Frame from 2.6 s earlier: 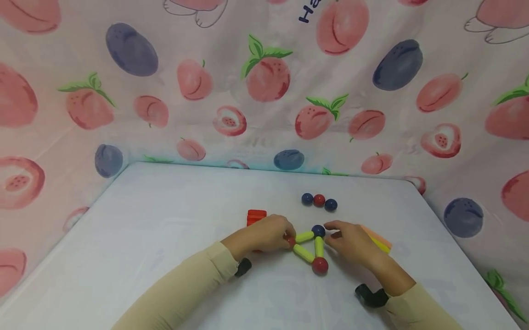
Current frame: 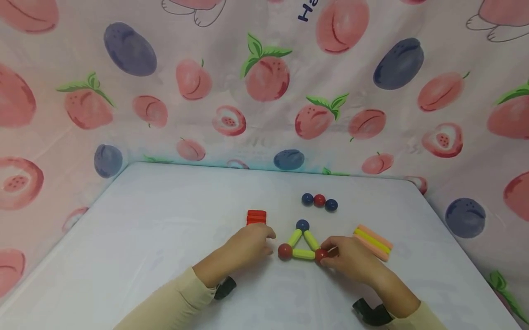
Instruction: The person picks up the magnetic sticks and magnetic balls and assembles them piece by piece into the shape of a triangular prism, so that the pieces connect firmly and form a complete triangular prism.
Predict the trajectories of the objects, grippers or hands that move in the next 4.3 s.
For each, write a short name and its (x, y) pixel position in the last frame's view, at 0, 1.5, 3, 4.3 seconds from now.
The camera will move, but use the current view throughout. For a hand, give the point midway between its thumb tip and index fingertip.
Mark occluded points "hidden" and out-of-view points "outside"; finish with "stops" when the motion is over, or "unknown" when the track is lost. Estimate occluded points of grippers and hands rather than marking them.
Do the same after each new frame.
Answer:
red magnetic stick: hidden (286, 218) (300, 215) (299, 216)
left hand: (275, 246) (289, 223) (301, 217) (258, 245)

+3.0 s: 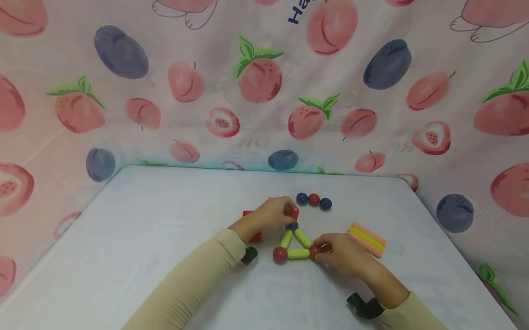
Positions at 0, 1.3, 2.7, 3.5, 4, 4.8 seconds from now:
red magnetic stick: (255, 239) (253, 243) (279, 240) (277, 236) stops
left hand: (296, 217) (254, 245) (282, 242) stops
right hand: (315, 252) (313, 252) (315, 253) (309, 252) (311, 245) (325, 204)

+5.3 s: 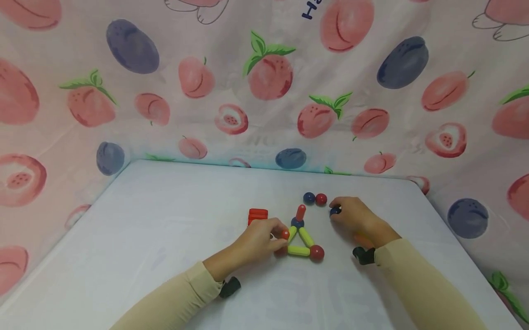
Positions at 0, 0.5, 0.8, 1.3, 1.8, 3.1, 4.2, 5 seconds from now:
red magnetic stick: (300, 213) (300, 213) (300, 213) (300, 213) (300, 213) (309, 215) (316, 234) (317, 233)
red magnetic stick: (284, 237) (284, 238) (284, 238) (284, 238) (283, 239) (280, 222) (286, 208) (287, 208)
blue magnetic ball: (336, 212) (311, 196) (303, 200) (303, 201) (302, 202) (313, 203) (321, 224) (324, 223)
left hand: (289, 239) (289, 240) (289, 240) (288, 242) (288, 242) (285, 224) (290, 209) (269, 212)
right hand: (331, 210) (309, 196) (304, 199) (302, 202) (301, 202) (312, 205) (319, 225) (322, 224)

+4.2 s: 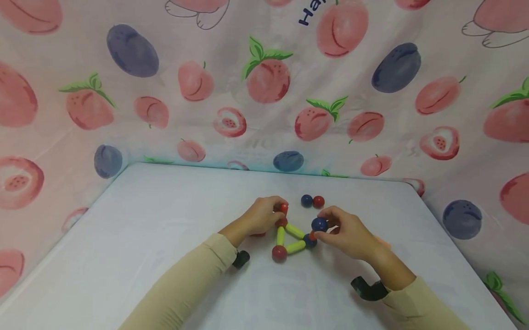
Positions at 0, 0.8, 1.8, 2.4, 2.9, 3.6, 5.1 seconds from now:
red magnetic stick: (283, 210) (284, 210) (284, 210) (284, 210) (284, 210) (294, 208) (294, 208)
red magnetic stick: hidden (256, 233) (259, 240) (273, 232) (281, 241) (274, 229) (273, 230)
left hand: (287, 211) (267, 214) (262, 241) (278, 236) (284, 245) (280, 230) (279, 231)

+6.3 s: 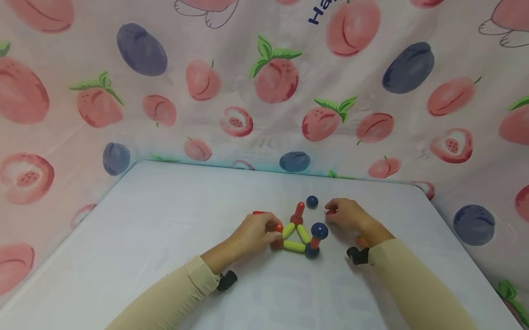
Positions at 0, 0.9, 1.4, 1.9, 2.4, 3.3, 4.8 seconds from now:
red magnetic ball: (331, 214) (305, 197) stops
blue magnetic ball: (312, 202) (312, 202) (312, 202) (312, 202) (312, 211) (319, 204) (283, 220)
right hand: (326, 212) (304, 194) (303, 193) (316, 188) (312, 204) (320, 203) (285, 221)

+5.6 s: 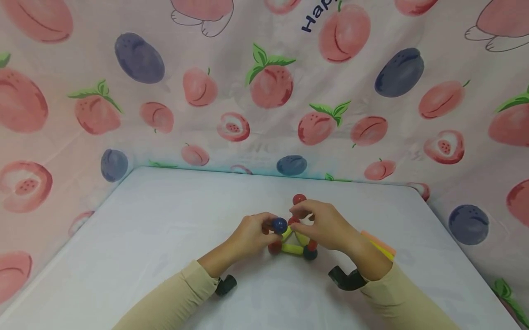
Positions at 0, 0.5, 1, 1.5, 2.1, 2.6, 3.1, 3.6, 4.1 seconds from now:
right hand: (291, 220) (307, 226) (314, 230) (314, 230) (313, 230) (325, 223) (355, 227) (363, 247) (355, 247)

